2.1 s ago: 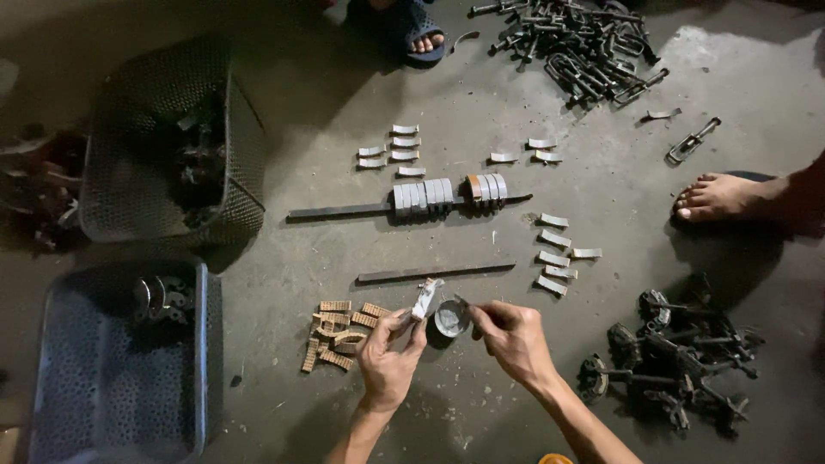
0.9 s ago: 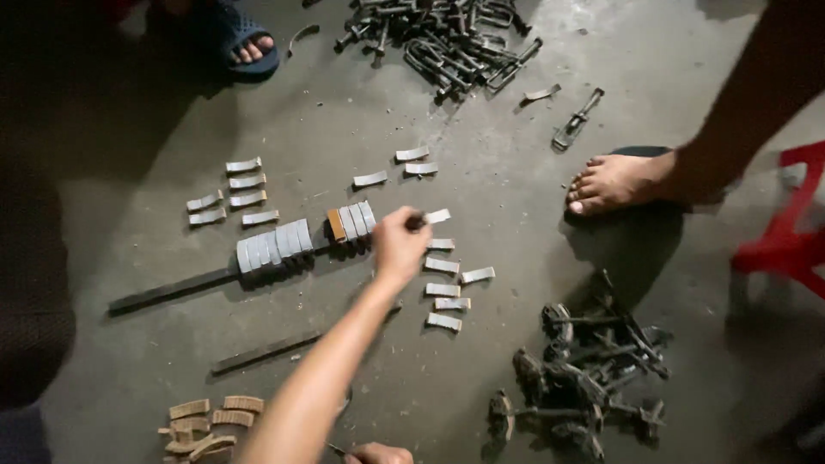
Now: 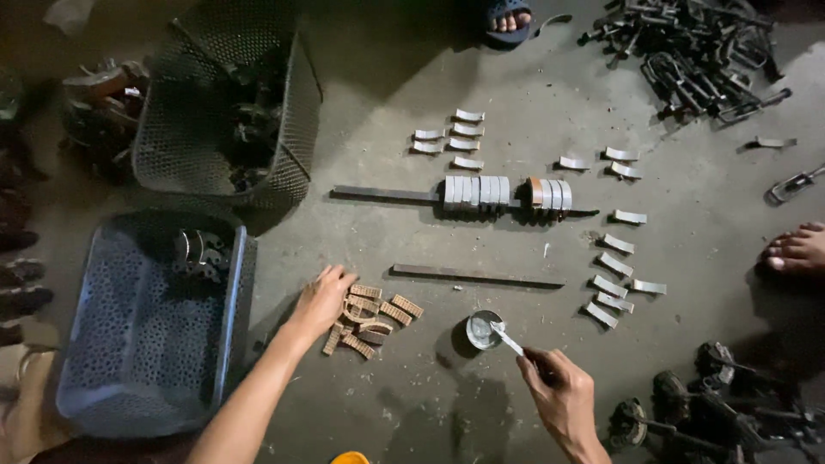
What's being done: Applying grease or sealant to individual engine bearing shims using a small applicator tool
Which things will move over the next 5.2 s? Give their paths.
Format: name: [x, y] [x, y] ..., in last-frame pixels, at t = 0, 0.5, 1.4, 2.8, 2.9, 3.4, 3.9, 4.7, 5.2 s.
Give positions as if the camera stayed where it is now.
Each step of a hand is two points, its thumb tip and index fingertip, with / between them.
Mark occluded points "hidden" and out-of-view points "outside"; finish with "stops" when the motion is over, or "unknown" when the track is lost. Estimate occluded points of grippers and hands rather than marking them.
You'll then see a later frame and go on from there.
small flat metal applicator: [513, 344] [511, 325] [509, 309] [511, 281] [517, 287] [507, 320] [522, 307] [526, 331] [528, 343]
curved bearing shim: hidden [378, 292] [468, 308] [486, 330] [480, 317] [472, 312] [482, 323] [685, 235] [675, 253]
left hand: [335, 287]/[356, 277] [370, 312]/[365, 293] [460, 335]/[449, 323] [473, 346]/[471, 333] [466, 341]/[460, 326] [462, 337]/[453, 318] [460, 348]/[454, 327] [650, 240]/[653, 230] [381, 285]/[382, 282]
right hand: [522, 363]/[525, 353] [525, 342]/[524, 328] [519, 326]/[513, 321] [512, 311]/[507, 296] [525, 314]/[515, 314] [518, 340]/[512, 335] [534, 330]/[530, 328] [504, 395]/[507, 406] [537, 363]/[540, 355]

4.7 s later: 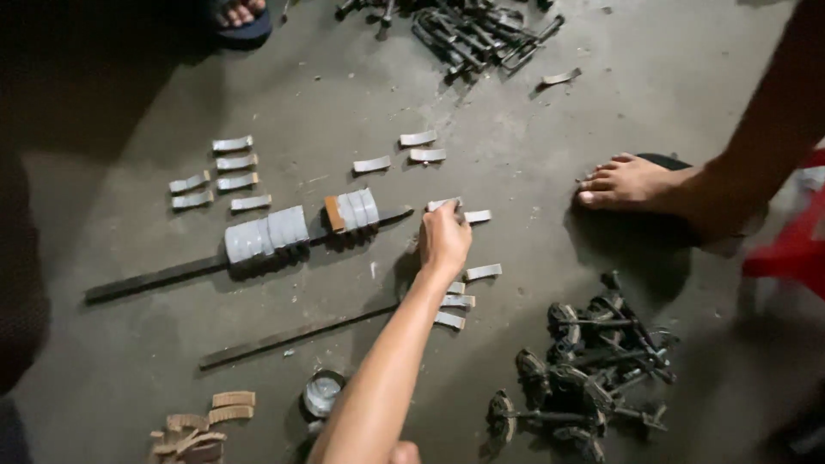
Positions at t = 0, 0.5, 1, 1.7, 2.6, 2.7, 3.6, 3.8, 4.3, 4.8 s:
small flat metal applicator: [348, 389] [366, 390] [316, 414] [269, 449] [337, 383] [320, 401] [286, 431] [294, 440] [303, 446] [356, 411]
curved bearing shim: hidden hidden [201, 411] [240, 443] [258, 441] outside [252, 450] [254, 444] [269, 446] [275, 427]
left hand: [460, 223]/[461, 210] [196, 386]/[198, 382] [192, 427]/[189, 418] outside outside/[227, 448] outside/[242, 458] outside outside outside [263, 458]/[248, 446]
right hand: [379, 434]/[386, 444] [379, 409]/[382, 396] [330, 426]/[327, 408] outside [351, 411]/[352, 424] [331, 436]/[327, 431] [307, 457]/[302, 461] [311, 456]/[309, 460] [315, 463]/[312, 454] [364, 427]/[361, 425]

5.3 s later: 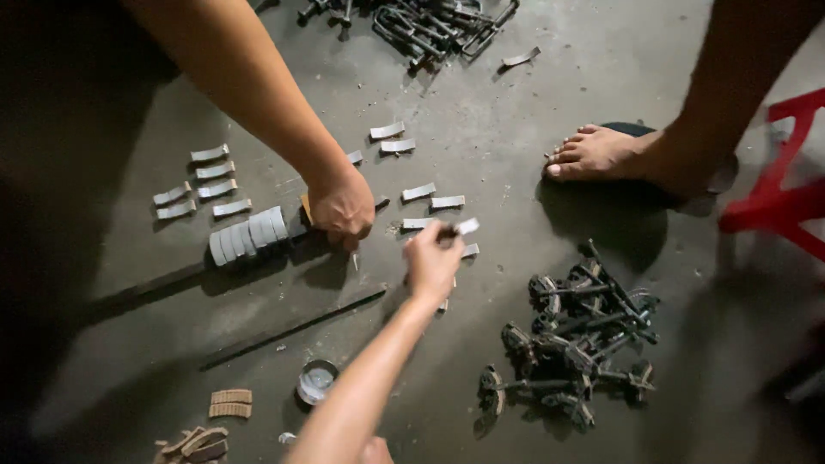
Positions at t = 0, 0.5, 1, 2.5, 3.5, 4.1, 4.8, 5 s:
small flat metal applicator: [352, 400] [360, 407] [325, 397] [298, 421] [271, 460] [289, 440] [319, 394] [254, 432]
curved bearing shim: [231, 397] [231, 397] [231, 397] [193, 427] [248, 437] [238, 459] [241, 453] outside
left hand: [457, 241]/[456, 232] [367, 372]/[337, 372] [204, 419]/[225, 386] [188, 442]/[178, 435] outside outside outside/[220, 456] [256, 462]/[255, 426]
right hand: [346, 451]/[344, 447] [366, 421]/[363, 410] [340, 411]/[341, 398] [312, 439]/[316, 426] outside [304, 452]/[308, 455] [333, 421]/[330, 421] [283, 462]/[265, 447]

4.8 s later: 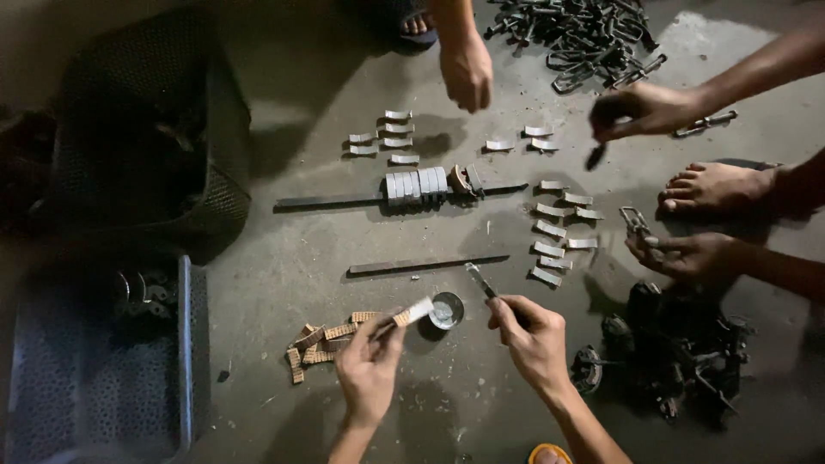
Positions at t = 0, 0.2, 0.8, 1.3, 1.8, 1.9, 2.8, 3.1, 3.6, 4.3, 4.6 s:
small flat metal applicator: [483, 284] [436, 292] [448, 279] [450, 310] [457, 311] [480, 300] [491, 327] [483, 320] [478, 309] [460, 332] [472, 331]
curved bearing shim: [414, 312] [417, 349] [432, 319] [417, 306] [425, 313] [428, 308] [456, 140] stops
left hand: [401, 331]/[393, 312] [411, 330]/[417, 302] [425, 342]/[416, 329] [412, 335]/[402, 323] [421, 339]/[406, 334] [420, 333]/[406, 325] [427, 149]/[428, 139] [445, 331]/[424, 280] [445, 319]/[455, 285] [450, 341]/[433, 288] [374, 323]/[371, 300]
right hand: [493, 306]/[486, 308] [453, 321]/[443, 306] [457, 303]/[448, 305] [463, 322]/[461, 333] [467, 320]/[463, 319] [484, 307]/[478, 311] [506, 342]/[501, 350] [498, 336]/[497, 323] [491, 318]/[496, 322] [471, 335]/[467, 336] [481, 343]/[483, 339]

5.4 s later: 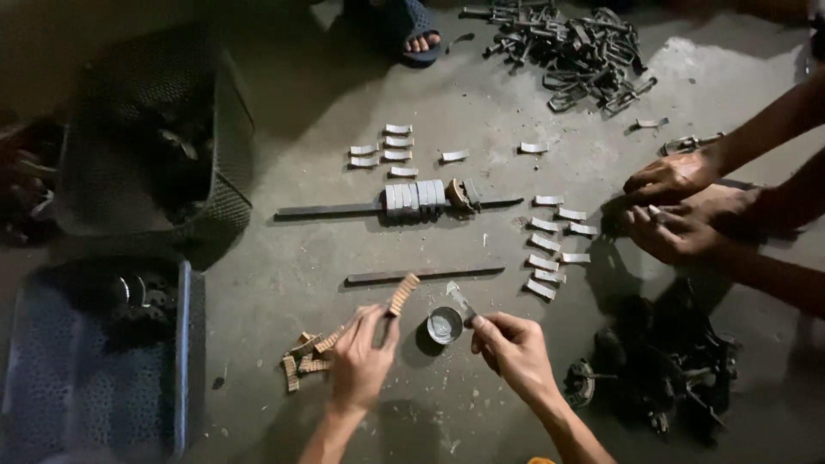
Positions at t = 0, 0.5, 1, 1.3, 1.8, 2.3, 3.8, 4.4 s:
small flat metal applicator: [464, 305] [452, 314] [456, 313] [482, 284] [432, 294] [458, 292] [472, 341] [452, 313]
curved bearing shim: [402, 295] [427, 305] [428, 308] [425, 308] [430, 339] [426, 308] [445, 136] [451, 145]
left hand: [391, 318]/[383, 307] [425, 335]/[407, 327] [428, 338]/[412, 337] [415, 335]/[402, 311] [416, 346]/[414, 304] [423, 338]/[410, 329] [433, 146]/[433, 141] [321, 274]/[315, 275]
right hand: [477, 320]/[473, 344] [464, 325]/[458, 332] [463, 326]/[459, 320] [495, 310]/[489, 310] [445, 321]/[438, 311] [474, 313]/[466, 315] [483, 356]/[476, 358] [464, 331]/[461, 325]

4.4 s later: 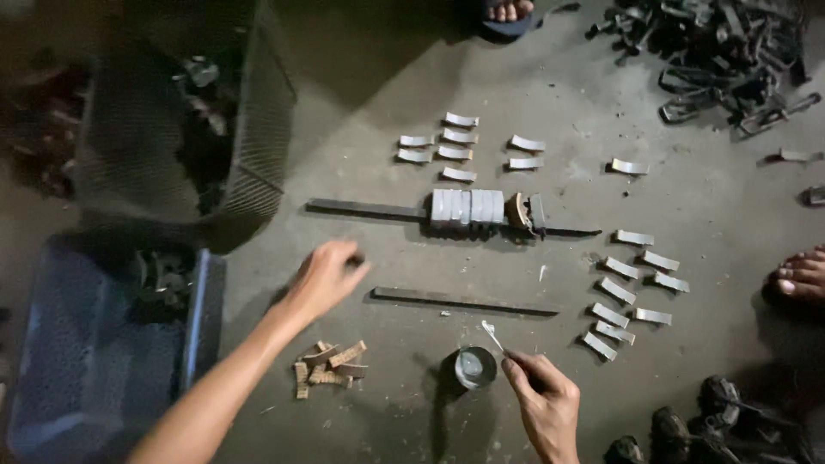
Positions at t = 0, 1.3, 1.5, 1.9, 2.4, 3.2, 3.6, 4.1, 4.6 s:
small flat metal applicator: [498, 342] [491, 354] [470, 366] [493, 373] [512, 349] [487, 319] [475, 353] [499, 379] [507, 338]
curved bearing shim: hidden [436, 337] [456, 354] [449, 355] [455, 360] [460, 363] [446, 344] [449, 346] [461, 355]
left hand: [366, 267]/[359, 266] [420, 351]/[415, 336] [452, 379]/[439, 366] [443, 382]/[429, 370] [443, 383]/[433, 364] [452, 382]/[447, 357] [435, 367]/[427, 347] [439, 367]/[430, 355] [446, 377]/[433, 364]
right hand: [507, 366]/[505, 357] [506, 377]/[495, 398] [486, 385]/[475, 397] [498, 387]/[493, 383] [520, 372]/[514, 371] [484, 352]/[482, 338] [490, 376]/[480, 390] [492, 386]/[487, 377] [517, 361]/[507, 371]

